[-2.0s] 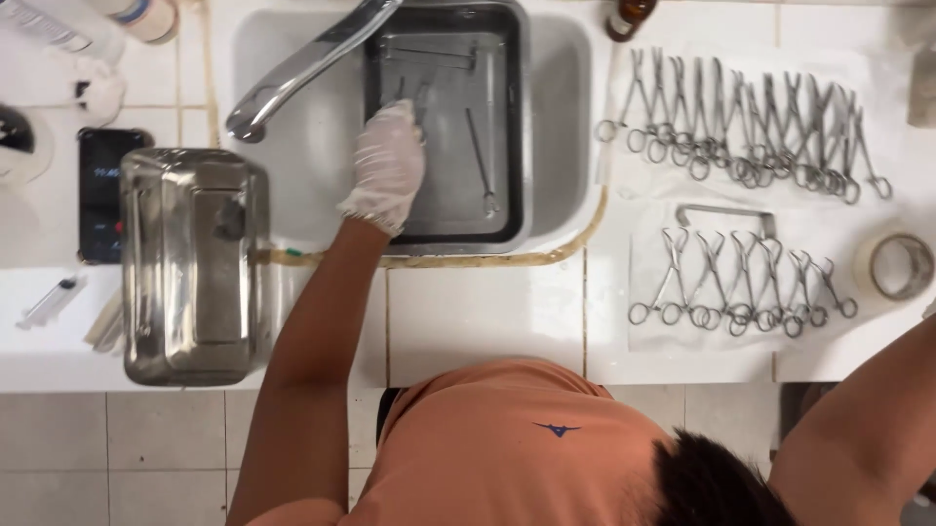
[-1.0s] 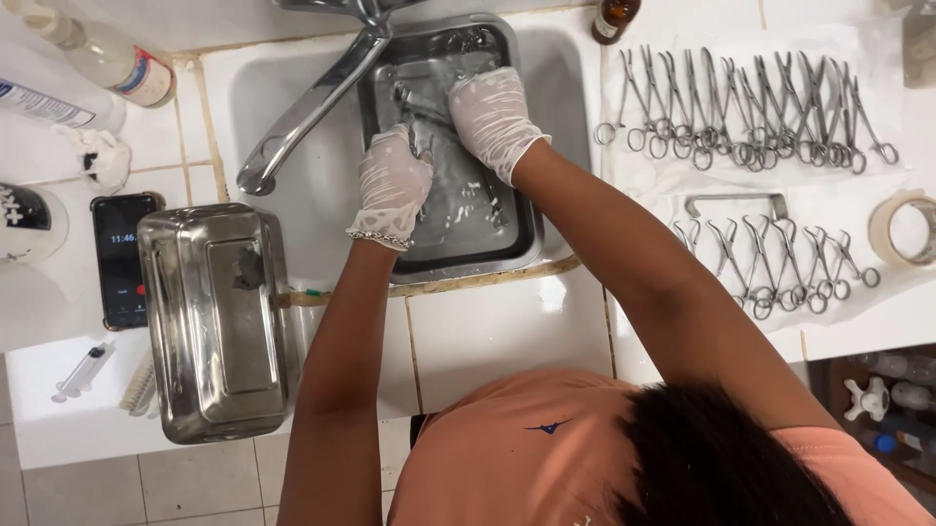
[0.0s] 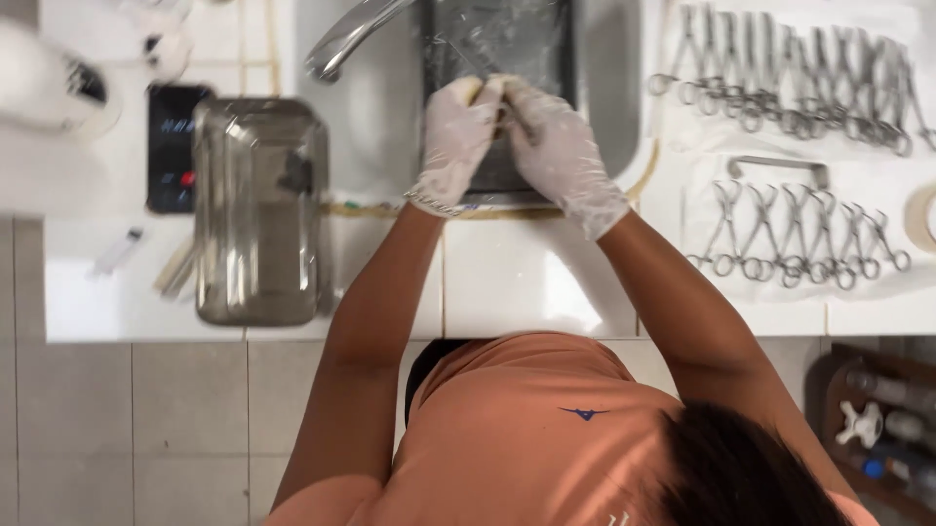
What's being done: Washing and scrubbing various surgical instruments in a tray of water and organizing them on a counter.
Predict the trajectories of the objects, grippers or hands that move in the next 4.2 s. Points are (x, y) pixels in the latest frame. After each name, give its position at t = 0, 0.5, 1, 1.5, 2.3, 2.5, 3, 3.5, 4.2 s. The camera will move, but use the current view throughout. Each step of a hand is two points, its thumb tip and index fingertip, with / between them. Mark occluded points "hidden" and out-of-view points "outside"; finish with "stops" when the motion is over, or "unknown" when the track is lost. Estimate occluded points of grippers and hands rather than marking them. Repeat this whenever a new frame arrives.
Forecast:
flat steel L-ended retractor: (475, 70) (511, 96) (831, 112) (868, 159) stops
flat steel L-ended retractor: hidden hidden hidden (598, 82) (598, 82) (572, 77) (520, 67) (480, 59) (529, 128)
roll of beige tape: (923, 216) (923, 216) (923, 216) outside outside outside stops
left hand: (498, 79)/(487, 113) (502, 141)/(508, 143) (689, 121)/(679, 79) (780, 167)/(774, 160) (688, 161)/(678, 142) (648, 163)/(640, 144) (483, 158)/(474, 143) (477, 169)/(475, 170) (528, 143)/(510, 101)
right hand: (511, 119)/(500, 79) (547, 138)/(532, 125) (869, 106)/(857, 103) (897, 163)/(879, 153) outside outside (754, 161)/(746, 136) (518, 101)/(496, 103) (529, 102)/(510, 87)

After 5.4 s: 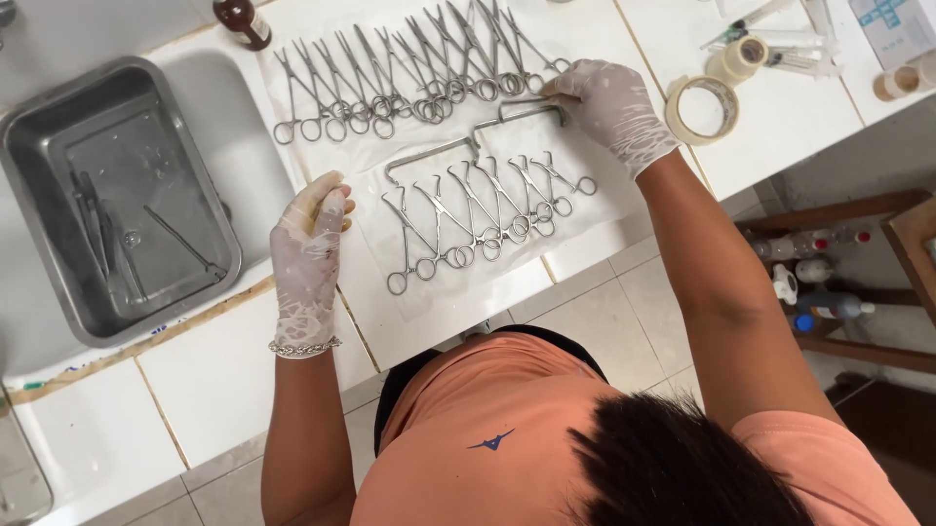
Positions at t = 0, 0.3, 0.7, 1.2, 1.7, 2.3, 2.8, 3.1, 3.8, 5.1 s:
flat steel L-ended retractor: (529, 101) (554, 92) (598, 117) (601, 130) stops
steel tweezers: hidden hidden hidden hidden (43, 255) (90, 247) (24, 216) outside outside (233, 211)
left hand: (338, 196)/(338, 177) (313, 205)/(315, 187) (314, 202)/(307, 182) (167, 242)/(164, 231) (125, 262)/(133, 261) (139, 243)/(149, 231) (109, 219)/(109, 201) (103, 218)/(97, 197) (71, 227)/(91, 215) (203, 226)/(176, 183)
right hand: (554, 95)/(541, 88) (579, 91)/(567, 87) (598, 136)/(603, 126) (439, 156)/(444, 136) (181, 229)/(193, 232) (151, 218)/(160, 198) (119, 210)/(102, 200) (98, 195)/(92, 191) (92, 202)/(82, 197) (313, 192)/(308, 194)

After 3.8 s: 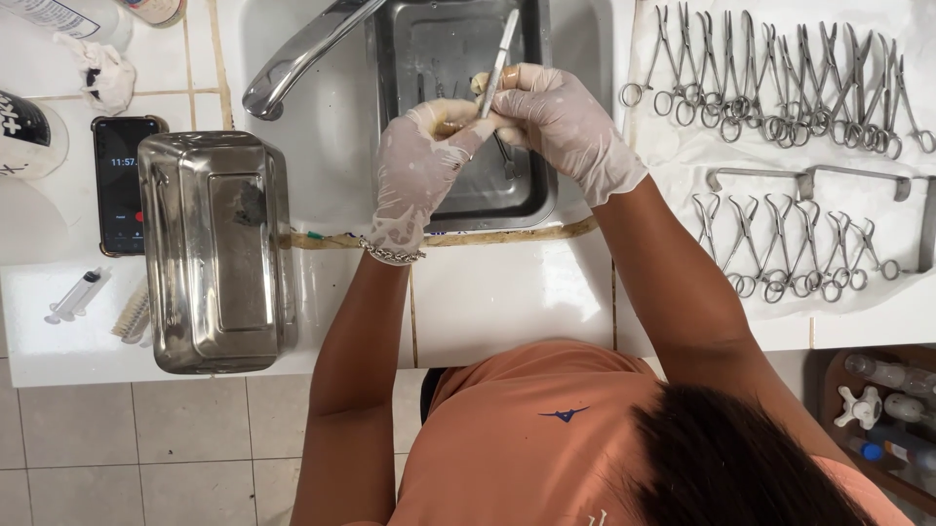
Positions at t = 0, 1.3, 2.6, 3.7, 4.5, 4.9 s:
steel tweezers: (497, 66) (601, 163) (907, 242) hidden (903, 244) (903, 244)
steel tweezers: hidden hidden hidden hidden (434, 105) (488, 111)
left hand: (492, 123)/(480, 111) (558, 161)/(565, 112) (518, 135)/(517, 108) (473, 131)/(465, 104) (468, 159)/(460, 163) (490, 132)/(484, 134)
right hand: (490, 100)/(482, 91) (664, 171)/(653, 170) outside/(932, 263) (927, 246)/(928, 231) (510, 180)/(515, 169) (518, 156)/(515, 136)

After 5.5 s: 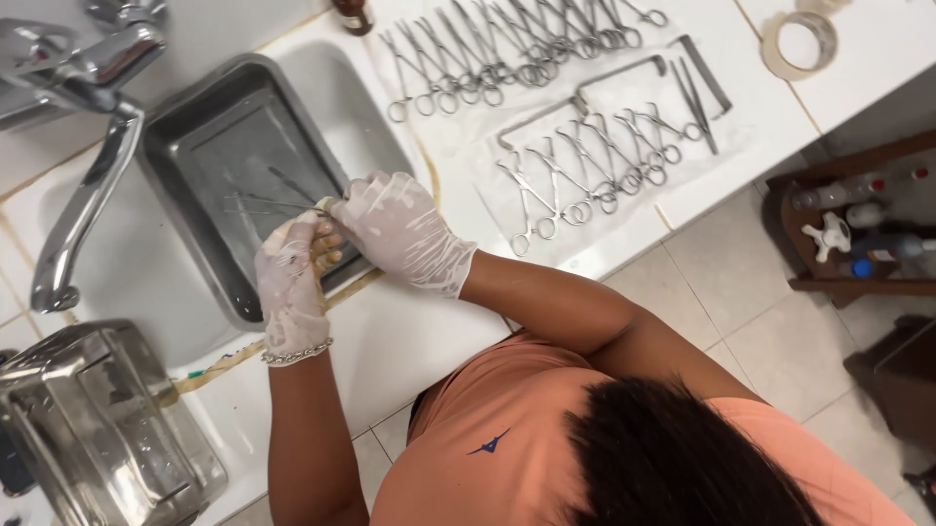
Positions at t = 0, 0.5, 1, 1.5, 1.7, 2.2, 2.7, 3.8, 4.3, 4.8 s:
steel tweezers: (304, 199) (623, 100) (712, 98) (715, 92) (716, 95) (692, 112) stops
steel tweezers: hidden hidden hidden hidden hidden hidden (247, 207) (244, 218) (231, 209) (230, 257)
slim steel scalpel handle: hidden (249, 201) (249, 201) (249, 201) (249, 201) (261, 210) (273, 219) (144, 224) (135, 210) (72, 261)
left hand: (320, 215)/(321, 218) (301, 219)/(308, 209) (294, 212)/(302, 205) (295, 205)/(300, 199) (291, 209)/(297, 201) (237, 200)/(219, 190) (266, 228)/(259, 225) (232, 216)/(242, 208) (224, 213)/(233, 187) (208, 248)/(226, 233)
right hand: (335, 221)/(342, 215) (630, 124)/(634, 104) (724, 132)/(727, 128) (732, 125)/(732, 125) (728, 123)/(727, 128) (592, 119)/(586, 107) (320, 233)/(323, 222) (250, 240)/(248, 219) (240, 238)/(248, 216) (316, 148)/(312, 136)

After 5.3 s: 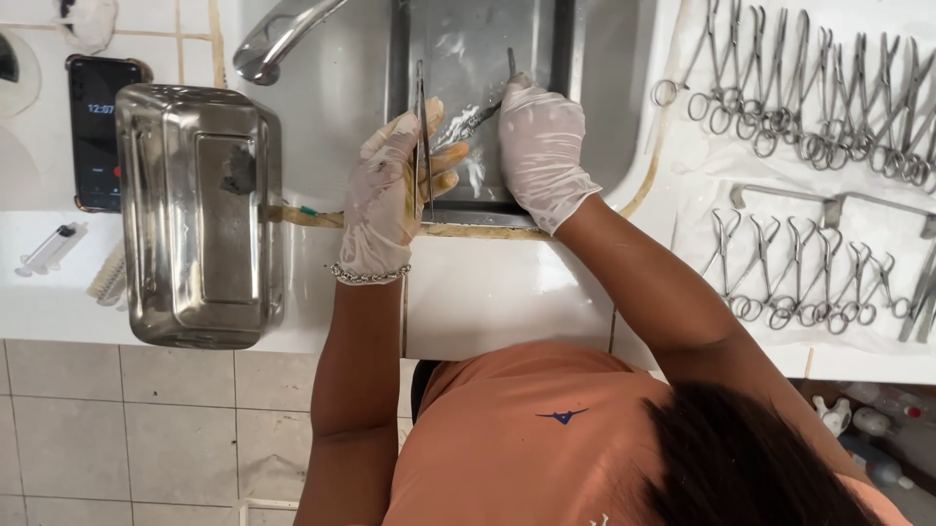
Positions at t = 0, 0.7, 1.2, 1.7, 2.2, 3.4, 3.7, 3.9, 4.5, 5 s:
steel tweezers: (424, 139) (420, 143) (429, 128) (427, 107) (441, 110) (448, 118) (458, 123) (407, 129) (447, 126) (445, 129)
thin steel probe with flat winged end: (513, 73) (495, 77) (483, 83) (465, 76) (473, 99) (486, 102) (500, 102) (491, 105) (469, 114) (454, 120)
left hand: (421, 117)/(436, 105) (407, 119)/(446, 106) (434, 123)/(449, 97) (433, 129)/(435, 95) (449, 135)/(443, 101) (451, 140)/(459, 104) (462, 140)/(475, 120) (418, 137)/(422, 104) (465, 125)/(474, 103) (455, 151)/(453, 138)
right hand: (540, 112)/(530, 86) (522, 135)/(521, 106) (513, 123)/(512, 102) (516, 105)/(476, 77) (522, 120)/(483, 84) (524, 110)/(503, 90) (538, 110)/(523, 94) (622, 33)/(601, 7) (530, 146)/(516, 86) (498, 165)/(487, 148)

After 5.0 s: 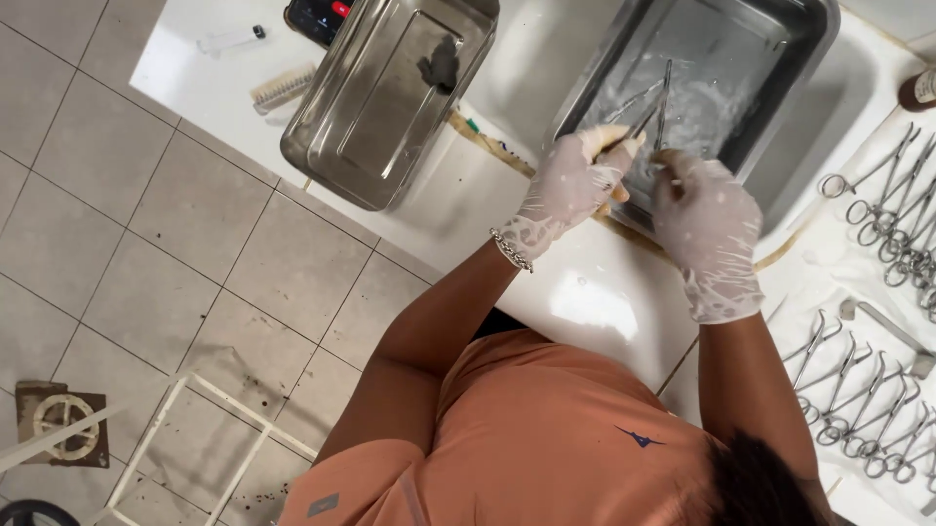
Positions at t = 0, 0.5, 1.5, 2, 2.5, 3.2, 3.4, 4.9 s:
steel tweezers: (643, 120) (535, 118) (587, 143) (589, 143) stops
needle with green hub: (472, 126) (522, 131) (631, 143) (622, 146) (622, 142) (624, 144) (625, 144) (617, 153)
left hand: (647, 141)/(638, 133) (533, 148)/(544, 130) (589, 157)/(592, 150) (588, 156)/(596, 150) (592, 159)/(596, 151) (591, 155)/(588, 149) (591, 154)/(588, 149) (592, 154)/(597, 149)
right hand: (658, 177)/(653, 159) (522, 152)/(509, 168) (619, 137)/(635, 136) (615, 142)/(624, 143) (609, 139)/(616, 143) (618, 142)/(626, 147) (620, 142)/(621, 144) (608, 150)/(616, 150)

